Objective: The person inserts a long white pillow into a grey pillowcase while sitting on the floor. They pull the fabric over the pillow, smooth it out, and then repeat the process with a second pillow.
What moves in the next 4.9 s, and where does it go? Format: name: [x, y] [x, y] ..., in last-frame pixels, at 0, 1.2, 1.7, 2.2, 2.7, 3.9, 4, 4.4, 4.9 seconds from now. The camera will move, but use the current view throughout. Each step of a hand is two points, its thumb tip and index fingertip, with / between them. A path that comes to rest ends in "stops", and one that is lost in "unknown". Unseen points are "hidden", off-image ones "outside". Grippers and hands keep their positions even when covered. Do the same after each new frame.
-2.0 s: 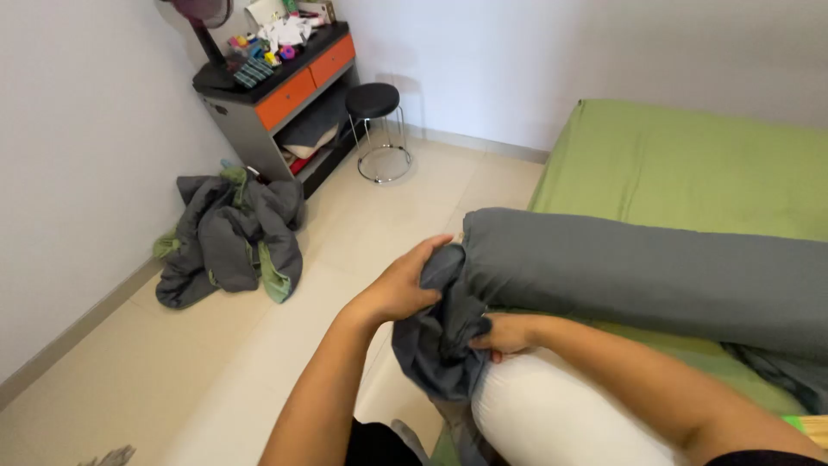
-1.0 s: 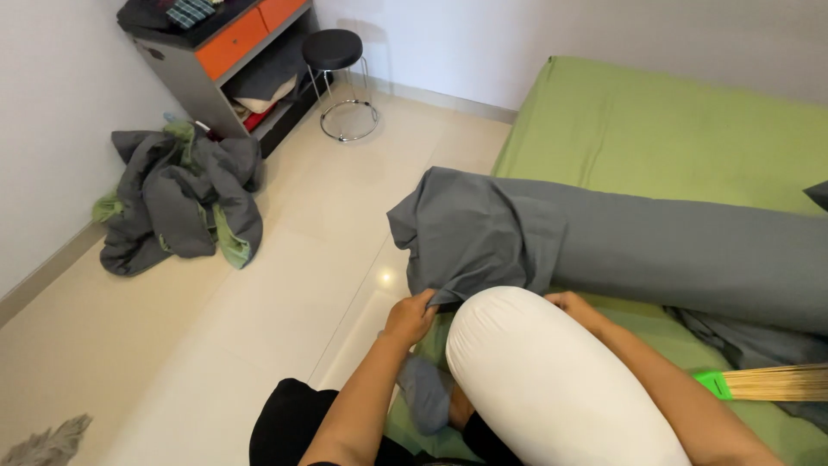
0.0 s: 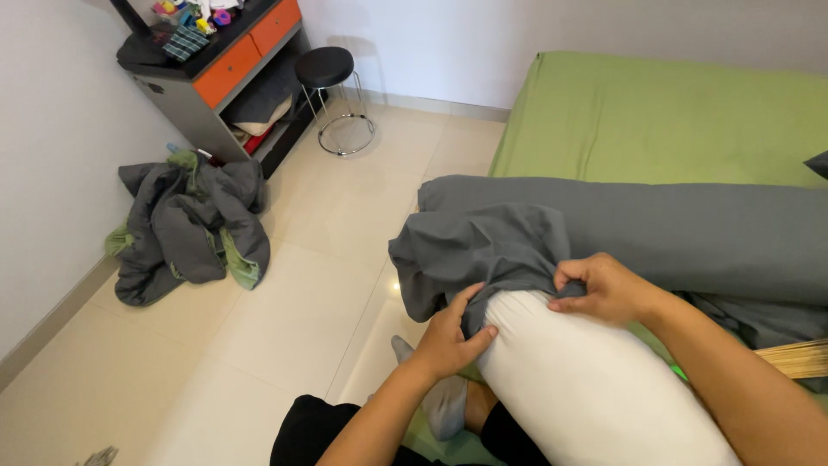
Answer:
long white bolster pillow: [595, 395] [643, 428] [664, 379] [649, 373] [636, 395] [665, 396] [677, 400] [633, 386] [633, 392]
grey pillowcase: [472, 252] [491, 269] [496, 242] [498, 233] [485, 273] [495, 234] [507, 224] [481, 214] [512, 225]
left hand: [494, 333]/[482, 285] [484, 327]/[487, 301] [584, 349]/[586, 323] [531, 286]/[518, 272] [401, 260]/[456, 251] [560, 317]/[526, 249] [552, 293]/[519, 235] [537, 227]/[525, 200] [560, 289]/[558, 278]
right hand: [557, 307]/[568, 292] [602, 321]/[614, 304] [641, 212]/[665, 168] [612, 207]/[639, 166] [567, 278]/[588, 212] [609, 338]/[605, 284] [602, 329]/[622, 263] [544, 309]/[571, 250] [572, 297]/[590, 288]

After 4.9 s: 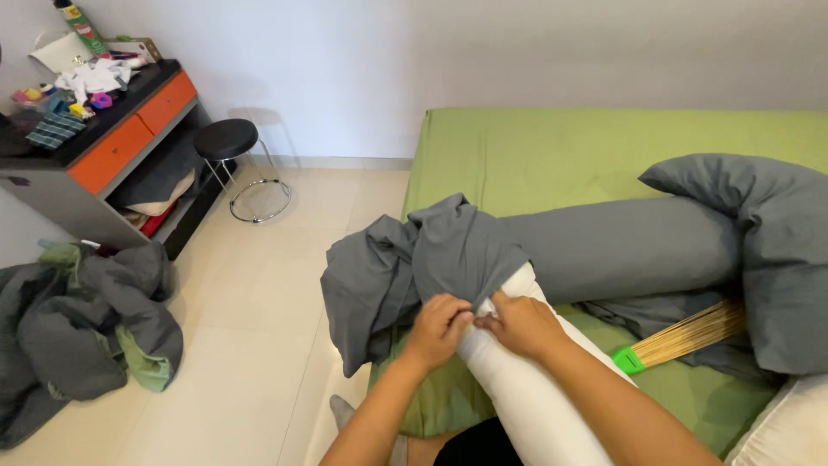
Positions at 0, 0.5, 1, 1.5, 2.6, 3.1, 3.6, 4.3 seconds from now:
long white bolster pillow: [543, 401] [551, 410] [553, 407] [539, 417] [554, 416] [571, 412] [589, 411] [545, 415]
grey pillowcase: [420, 265] [423, 269] [419, 276] [417, 266] [434, 285] [445, 288] [458, 263] [411, 275]
left hand: [469, 318]/[466, 308] [473, 337]/[465, 331] [440, 360]/[430, 352] [484, 327]/[477, 262] [427, 363]/[419, 350] [465, 383]/[460, 374] [470, 340]/[496, 337] [491, 296]/[495, 266]
right hand: [488, 323]/[502, 311] [500, 299]/[514, 282] [513, 273]/[503, 245] [505, 341]/[498, 333] [534, 312]/[521, 285] [548, 302]/[545, 268] [545, 328]/[547, 263] [482, 374]/[481, 325]

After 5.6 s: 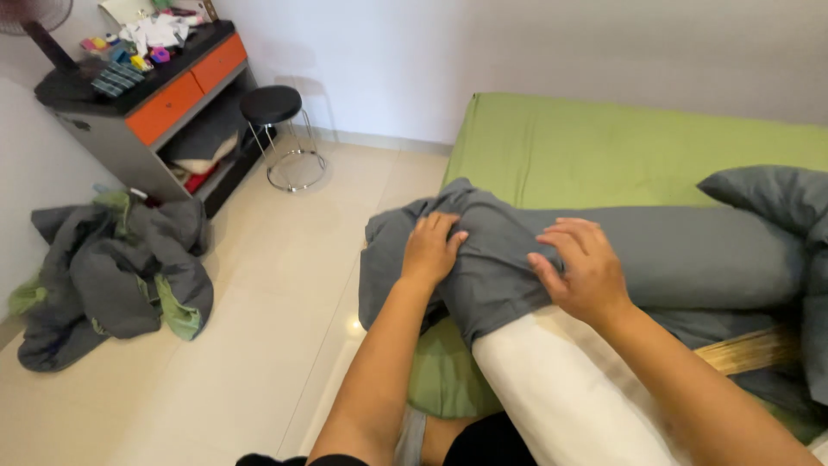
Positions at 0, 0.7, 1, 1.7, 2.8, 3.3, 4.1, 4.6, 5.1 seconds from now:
long white bolster pillow: [563, 395] [535, 387] [546, 399] [553, 391] [569, 408] [575, 408] [533, 423] [551, 415] [547, 415]
grey pillowcase: [472, 259] [466, 254] [474, 264] [470, 254] [481, 252] [514, 275] [485, 280] [491, 277] [476, 262]
left hand: [466, 233]/[457, 214] [455, 274]/[456, 260] [451, 276]/[448, 275] [431, 257]/[430, 239] [383, 110]/[417, 100] [448, 202]/[445, 199] [493, 222]/[487, 219] [500, 263]/[490, 246] [529, 311]/[521, 315]
right hand: [535, 258]/[546, 246] [518, 259]/[520, 254] [510, 279]/[536, 280] [551, 282]/[546, 280] [573, 309]/[564, 296] [584, 299]/[601, 302] [506, 310]/[524, 311] [522, 296]/[539, 297] [536, 291]/[545, 286]

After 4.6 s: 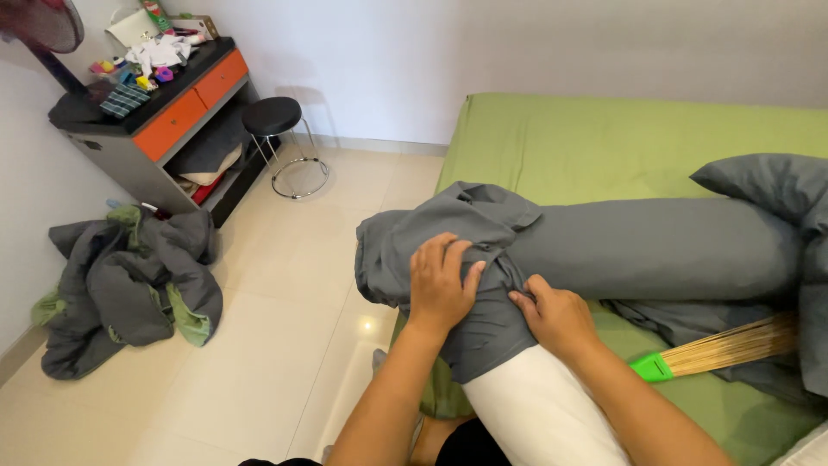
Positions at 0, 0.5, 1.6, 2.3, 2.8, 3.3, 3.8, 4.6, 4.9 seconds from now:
long white bolster pillow: [543, 414] [542, 414] [544, 403] [565, 413] [584, 387] [585, 366] [539, 402] [553, 431] [554, 438]
grey pillowcase: [479, 278] [464, 263] [471, 267] [493, 278] [490, 264] [496, 265] [459, 260] [479, 300] [457, 323]
left hand: [484, 264]/[473, 248] [517, 311]/[510, 314] [450, 316]/[440, 303] [476, 361]/[447, 290] [446, 320]/[443, 317] [469, 216]/[457, 210] [548, 298]/[542, 290] [460, 246]/[442, 225] [470, 263]/[467, 259]
right hand: [512, 295]/[530, 295] [528, 289]/[537, 283] [523, 295]/[534, 293] [583, 323]/[575, 306] [510, 353]/[493, 305] [497, 353]/[475, 327] [515, 320]/[516, 297] [529, 306]/[539, 304] [487, 367]/[502, 349]

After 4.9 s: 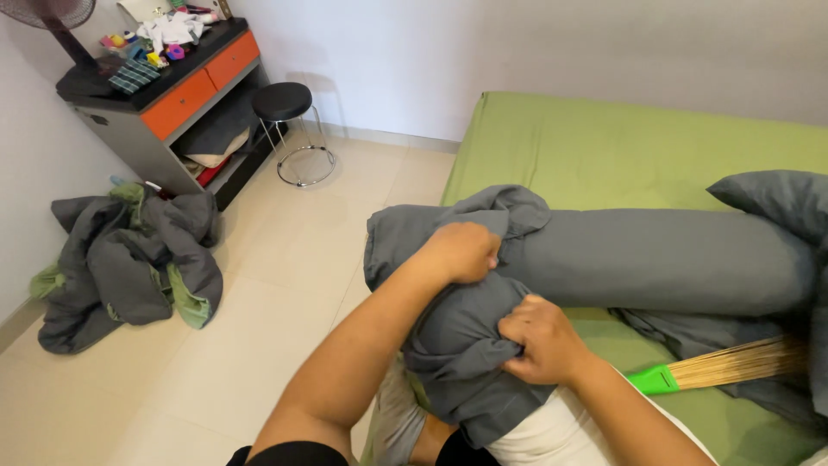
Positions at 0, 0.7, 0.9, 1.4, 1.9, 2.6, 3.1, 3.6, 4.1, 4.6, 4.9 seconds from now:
long white bolster pillow: [563, 434] [550, 407] [549, 406] [562, 436] [537, 454] [613, 427] [639, 459] [583, 388] [553, 386] [563, 442] [607, 428]
grey pillowcase: [472, 317] [490, 278] [489, 271] [490, 286] [466, 302] [470, 311] [506, 316] [498, 237] [487, 249] [507, 290] [512, 268]
left hand: [488, 259]/[484, 255] [472, 275]/[464, 266] [502, 332]/[498, 331] [493, 254]/[459, 233] [425, 218]/[401, 211] [431, 208]/[411, 206] [452, 193]/[417, 206] [473, 219]/[472, 199] [476, 198]/[478, 219] [480, 218]/[463, 223] [531, 359]/[520, 303]
right hand: [501, 361]/[518, 344] [541, 294]/[550, 283] [551, 299]/[552, 278] [535, 349]/[528, 315] [554, 426]/[587, 426] outside [602, 365]/[586, 341] [521, 346]/[529, 316] [516, 286]/[518, 282] [568, 402]/[556, 377] [621, 337]/[609, 306]

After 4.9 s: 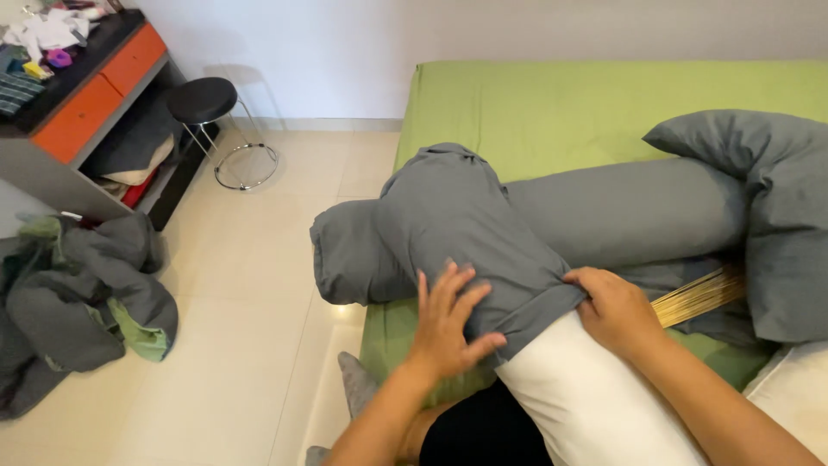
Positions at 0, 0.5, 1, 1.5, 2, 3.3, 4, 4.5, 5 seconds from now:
long white bolster pillow: [582, 395] [588, 448] outside [560, 444] [572, 431] [546, 380] [598, 371] [621, 407] [672, 419]
grey pillowcase: [472, 252] [457, 290] [443, 309] [458, 320] [464, 323] [463, 319] [504, 300] [501, 303] [520, 323]
left hand: [503, 341]/[484, 288] [466, 416]/[457, 409] [464, 446]/[458, 435] [425, 371]/[423, 362] [396, 291]/[391, 291] [432, 386]/[407, 336] [433, 308]/[416, 276] [466, 333]/[456, 327] [484, 354]/[442, 313]
right hand: [584, 303]/[569, 275] [556, 319]/[547, 310] [531, 409]/[520, 360] [448, 308]/[466, 241] [455, 314]/[466, 252] [391, 171]/[380, 162] [567, 255]/[551, 277] [499, 301]/[501, 238] [538, 302]/[549, 262]

